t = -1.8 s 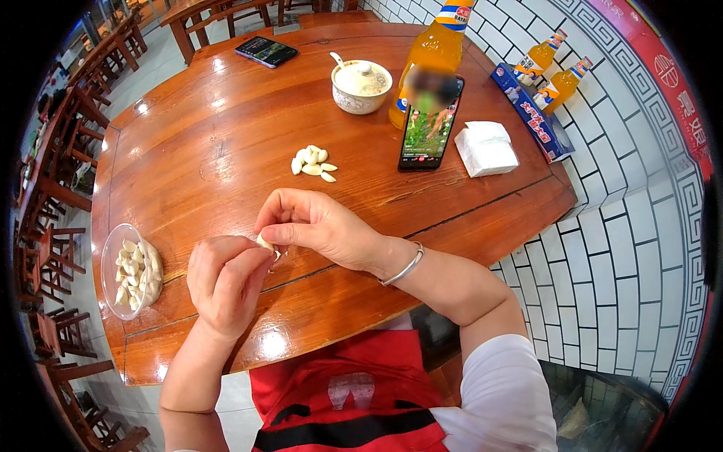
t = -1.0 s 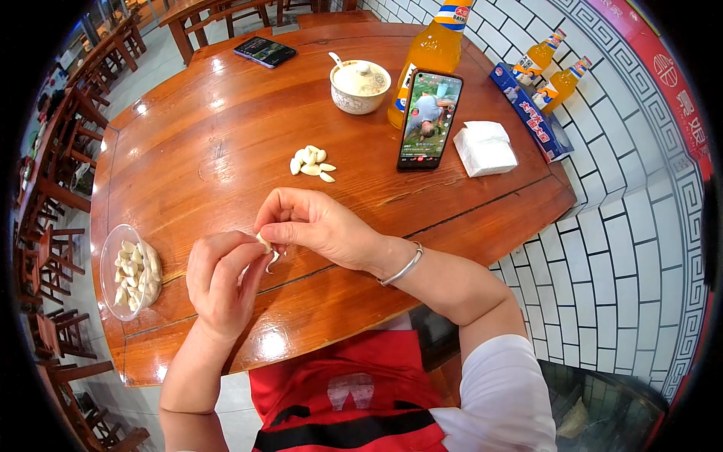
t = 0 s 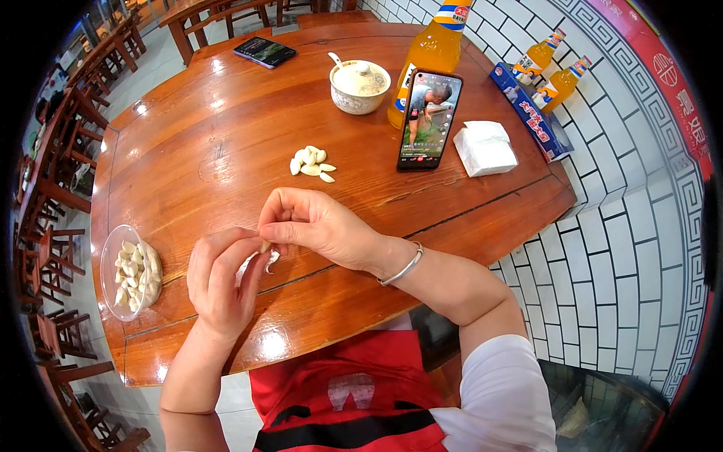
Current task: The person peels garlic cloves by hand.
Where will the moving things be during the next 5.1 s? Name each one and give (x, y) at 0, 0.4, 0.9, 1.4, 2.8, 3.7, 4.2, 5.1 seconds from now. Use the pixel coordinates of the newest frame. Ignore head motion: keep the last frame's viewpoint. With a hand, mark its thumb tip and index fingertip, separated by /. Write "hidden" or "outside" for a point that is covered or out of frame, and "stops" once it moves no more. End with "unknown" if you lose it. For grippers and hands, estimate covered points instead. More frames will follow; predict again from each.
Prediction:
pale garlic clove: (264, 244) (264, 245) (263, 245) (259, 246) (258, 233) (257, 231) (258, 228) (255, 234)
left hand: (265, 249)/(254, 238) (263, 249)/(253, 238) (263, 250)/(252, 236) (260, 250)/(248, 238) (252, 245)/(237, 237) (251, 245)/(240, 245) (248, 246)/(235, 249) (242, 241)/(238, 239)
right hand: (264, 229)/(264, 231) (263, 228)/(264, 231) (263, 229)/(265, 232) (262, 235)/(262, 233) (261, 247)/(269, 231) (262, 243)/(269, 229) (263, 239)/(266, 224) (270, 251)/(270, 241)

